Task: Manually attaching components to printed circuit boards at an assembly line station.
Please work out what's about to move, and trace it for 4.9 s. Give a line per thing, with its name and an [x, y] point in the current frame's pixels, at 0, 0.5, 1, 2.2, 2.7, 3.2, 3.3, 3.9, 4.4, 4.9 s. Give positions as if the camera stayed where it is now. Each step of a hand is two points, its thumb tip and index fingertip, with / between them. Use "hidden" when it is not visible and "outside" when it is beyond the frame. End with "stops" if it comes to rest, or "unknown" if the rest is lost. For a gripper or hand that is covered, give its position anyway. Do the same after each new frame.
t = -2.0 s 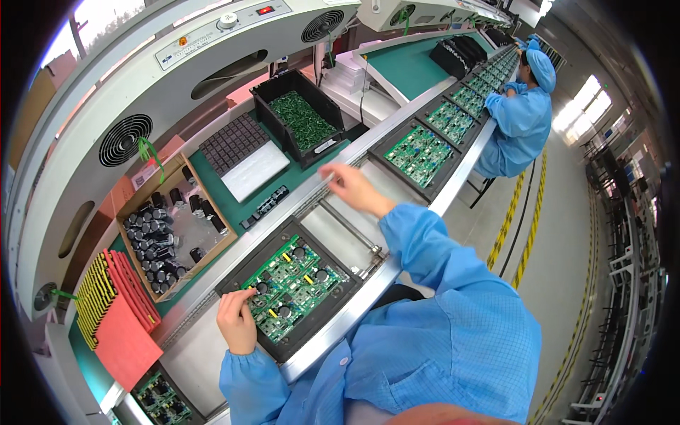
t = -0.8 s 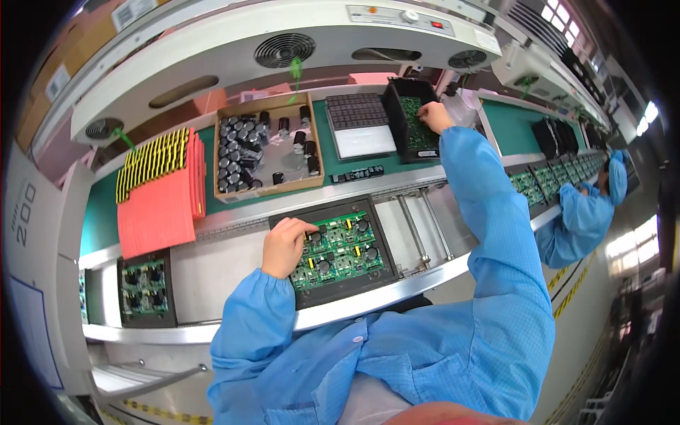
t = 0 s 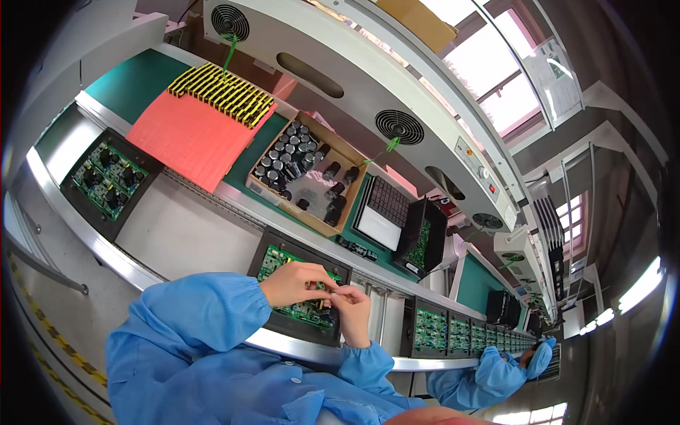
small green component: [331, 294] [329, 287] [337, 307] [422, 333] [420, 332] [420, 332] hidden hidden hidden hidden
small green component: hidden [333, 280] [316, 261] [361, 346] [362, 347] [364, 347] [364, 345] [363, 340] [443, 337] [433, 336]
left hand: [326, 297]/[334, 287] [327, 281]/[330, 277] [311, 261]/[315, 259] [356, 347]/[361, 342] [357, 346]/[362, 343] [359, 346]/[365, 343] [359, 345]/[365, 342] [357, 340]/[360, 335] stops
right hand: [331, 294]/[333, 290] [331, 288]/[332, 279] [347, 304]/[343, 298] [422, 336]/[425, 332] [420, 334]/[423, 331] [420, 334]/[423, 332] [420, 335]/[424, 331] [367, 343]/[367, 339] [443, 337]/[445, 336] [433, 336]/[434, 336]

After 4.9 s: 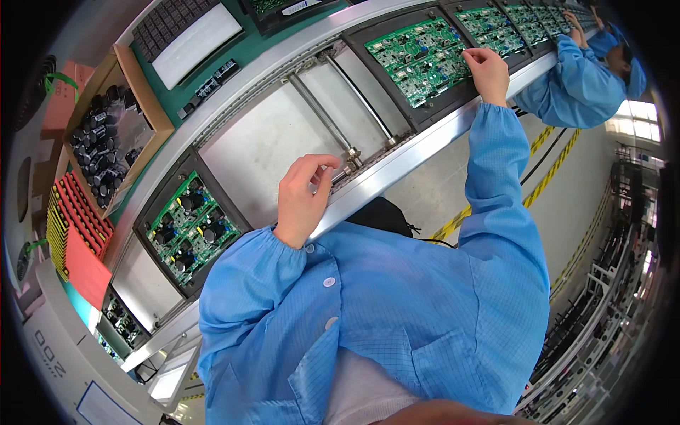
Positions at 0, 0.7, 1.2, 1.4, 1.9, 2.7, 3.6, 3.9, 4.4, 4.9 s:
small green component: [463, 52] [463, 57] [456, 57] [447, 54] hidden hidden hidden hidden hidden hidden
small dark box capacitor: hidden hidden hidden hidden hidden [208, 11] [377, 39] [387, 40] hidden hidden
small dark box capacitor: hidden hidden hidden hidden hidden outside [425, 27] [425, 28] hidden hidden
left hand: [330, 170]/[334, 162] [333, 169]/[340, 163] [338, 167]/[343, 160] [337, 165]/[341, 157] [226, 150]/[231, 137] [212, 16]/[210, 3] [377, 43]/[377, 33] [384, 43]/[386, 34] [382, 49]/[384, 37] [405, 67]/[417, 62]
right hand: [464, 53]/[468, 51] [464, 56]/[467, 55] [457, 56]/[462, 59] [451, 54]/[457, 56] [387, 33]/[382, 17] outside [432, 32]/[427, 22] [432, 32]/[428, 22] [452, 50]/[448, 40] [450, 58]/[445, 52]

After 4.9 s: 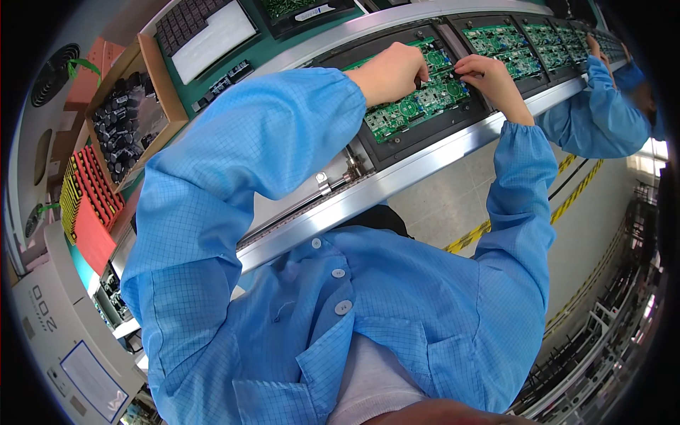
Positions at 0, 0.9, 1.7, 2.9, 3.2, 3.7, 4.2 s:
yellow and black transformer: hidden hidden hidden [99, 341] [116, 400] [122, 389] [227, 128]
left hand: [411, 83]/[424, 78] [290, 75]/[291, 69] [77, 194]/[73, 192] [85, 196]/[78, 192] [88, 189]/[80, 185] [77, 200]/[70, 198] [72, 217]/[65, 218]
right hand: [462, 76]/[458, 70] [469, 92]/[468, 86] [86, 188]/[75, 189] [102, 352]/[95, 341] [123, 386]/[109, 374] [137, 385]/[118, 370] [243, 128]/[225, 113]

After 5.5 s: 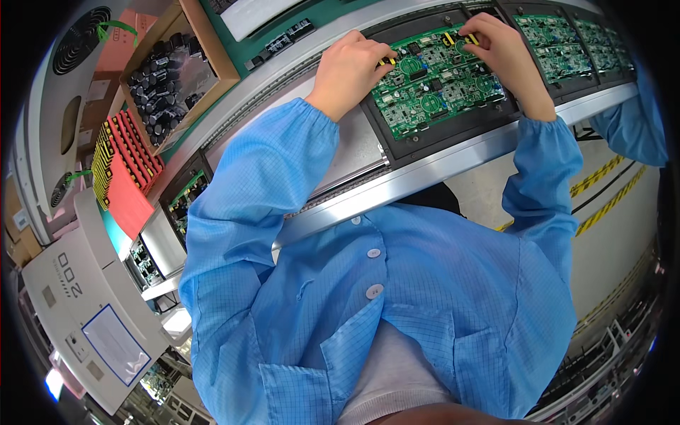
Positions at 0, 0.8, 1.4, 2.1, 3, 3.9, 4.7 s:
black pallet with green circuit boards: [436, 83] [426, 81] [422, 80] [424, 81] [466, 74] stops
yellow and black transformer: [473, 39] [473, 75] stops
black cylindrical capacitor: hidden hidden hidden hidden [388, 44] [400, 59] [398, 61]
black cylindrical capacitor: hidden hidden hidden [208, 44] [417, 17] [466, 38] [457, 42]
left hand: [389, 69]/[391, 58] [406, 108]/[413, 95] [405, 108]/[415, 100] [218, 53]/[212, 28] [383, 25]/[395, 25] [399, 72]/[410, 49] [395, 74]/[409, 53]
right hand: [471, 48]/[463, 32] [474, 79]/[467, 63] [477, 81]/[468, 63] [495, 64]/[490, 56] [401, 34]/[382, 10] [461, 50]/[461, 32] [456, 1]/outside

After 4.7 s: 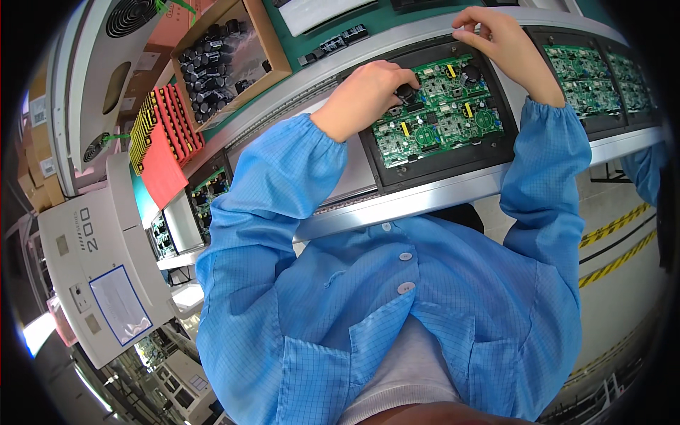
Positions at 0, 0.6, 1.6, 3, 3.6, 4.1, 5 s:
black cylindrical capacitor: [405, 91] [401, 93] [386, 97] stops
black cylindrical capacitor: hidden hidden [264, 66] [360, 82] [397, 142] [403, 138] [395, 142]
black cylindrical capacitor: hidden hidden hidden [415, 73] [471, 122] [479, 122] [466, 122]
left hand: [400, 104]/[414, 84] [395, 105]/[408, 86] [257, 60]/[261, 60] [364, 82]/[360, 59] [399, 157]/[407, 130] [406, 156]/[409, 129] [386, 160]/[397, 132]
right hand: [461, 34]/[465, 27] [457, 34]/[458, 30] [461, 29]/[462, 26] [426, 85]/[406, 60] [480, 131]/[466, 116] [484, 135]/[470, 116] [471, 96]/[464, 78]

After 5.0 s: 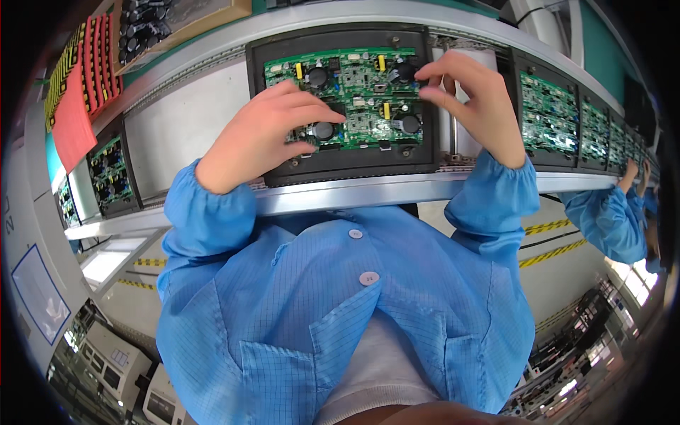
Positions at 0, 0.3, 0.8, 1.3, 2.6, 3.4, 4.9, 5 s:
left hand: [309, 146]/[329, 118] [248, 99]/[256, 83] [240, 88]/[244, 83] [266, 97]/[270, 92] [275, 71]/[279, 70] [260, 83]/[266, 78] [228, 61]/[236, 56] [228, 62]/[235, 58]
right hand: [426, 99]/[424, 78] [453, 43]/[450, 36] [480, 76]/[481, 70] outside outside [575, 113]/[575, 106] [552, 130]/[559, 126] [553, 131]/[561, 128]

